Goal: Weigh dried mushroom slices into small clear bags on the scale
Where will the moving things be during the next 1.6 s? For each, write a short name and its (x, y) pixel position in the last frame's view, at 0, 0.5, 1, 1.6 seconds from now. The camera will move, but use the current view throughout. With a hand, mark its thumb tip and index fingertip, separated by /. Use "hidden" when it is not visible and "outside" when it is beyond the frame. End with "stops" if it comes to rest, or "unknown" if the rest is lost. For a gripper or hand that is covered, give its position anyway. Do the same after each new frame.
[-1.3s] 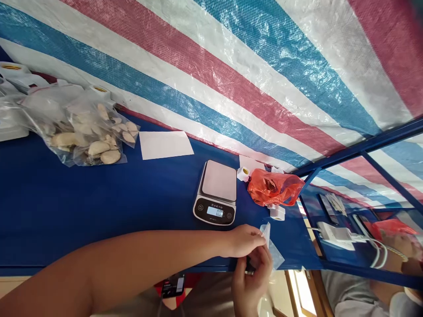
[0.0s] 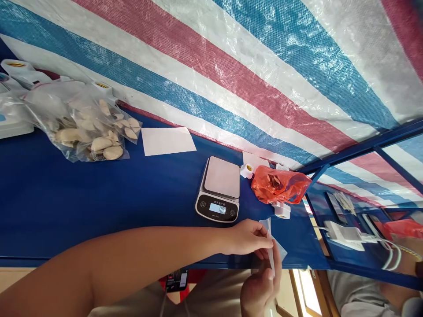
small clear zip bag: (273, 243) (273, 243) (269, 251) (273, 250)
left hand: (276, 247)/(270, 245) (276, 240)/(270, 246) (266, 247)/(264, 241) (267, 249)/(266, 241)
right hand: (270, 268)/(272, 242) (275, 270)/(273, 242) (249, 296)/(248, 259) (180, 283)/(177, 273)

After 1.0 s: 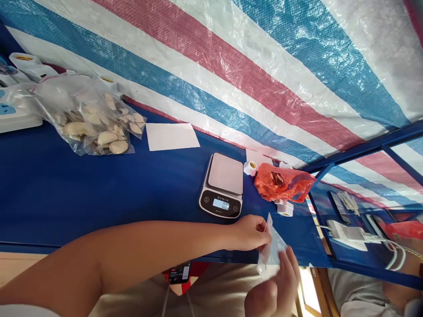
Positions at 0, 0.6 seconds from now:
right hand: (251, 289)/(250, 254) (183, 275)/(179, 266)

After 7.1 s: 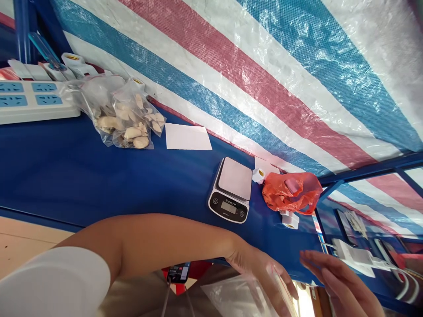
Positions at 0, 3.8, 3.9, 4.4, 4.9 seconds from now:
left hand: (262, 316)/(293, 303) (259, 306)/(290, 297) (259, 306)/(290, 297) (263, 308)/(289, 297) (263, 312)/(289, 300)

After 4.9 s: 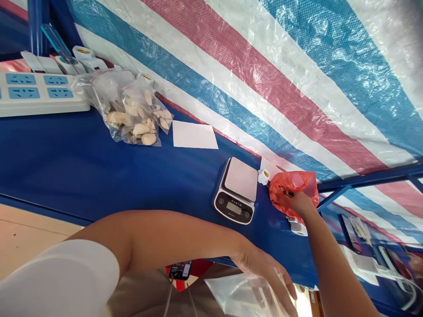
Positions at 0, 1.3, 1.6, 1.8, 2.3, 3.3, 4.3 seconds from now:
small clear zip bag: (246, 295) (252, 294) (253, 290) (253, 291) (254, 290) (259, 286) (262, 281)
red plastic bag: (293, 192) (306, 203) (301, 209) (304, 204) (296, 205) (301, 208) (301, 208)
handful of dried mushroom slices: (290, 194) (320, 196) (312, 197) (322, 196) (309, 201) (332, 221) (308, 255)
left hand: (271, 316)/(296, 305) (275, 316)/(298, 297) (279, 312)/(297, 286) (278, 311)/(297, 288) (279, 311)/(296, 288) (279, 303)/(294, 275) (293, 304)/(295, 268)
right hand: (281, 194)/(284, 195) (310, 200)/(314, 204) (307, 202)/(311, 208) (309, 198)/(311, 203) (302, 193)/(304, 198) (319, 220)/(325, 229) (293, 243)/(288, 247)

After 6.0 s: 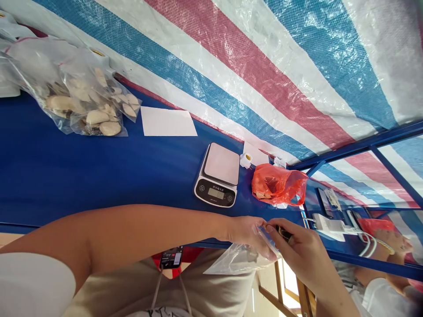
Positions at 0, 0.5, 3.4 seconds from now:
handful of dried mushroom slices: (281, 232) (287, 234) (237, 264)
right hand: (269, 229)/(265, 233) (273, 231)/(271, 235) (269, 215)/(265, 210)

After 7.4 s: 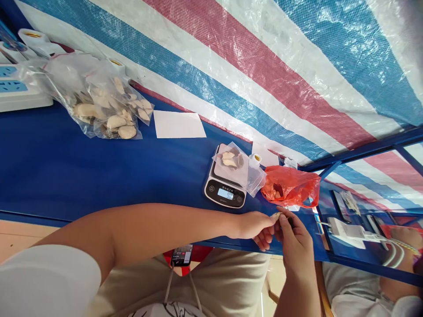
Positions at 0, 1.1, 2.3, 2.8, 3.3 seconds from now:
single dried mushroom slice: hidden (266, 189) (246, 175) stops
left hand: (278, 218)/(273, 234) (272, 205)/(273, 230) (273, 224)/(280, 234) (270, 225)/(278, 232) (273, 230)/(273, 232)
right hand: (281, 214)/(278, 210) (273, 192)/(270, 196) (270, 197)/(268, 200) (271, 201)/(268, 201) (296, 197)/(296, 193)

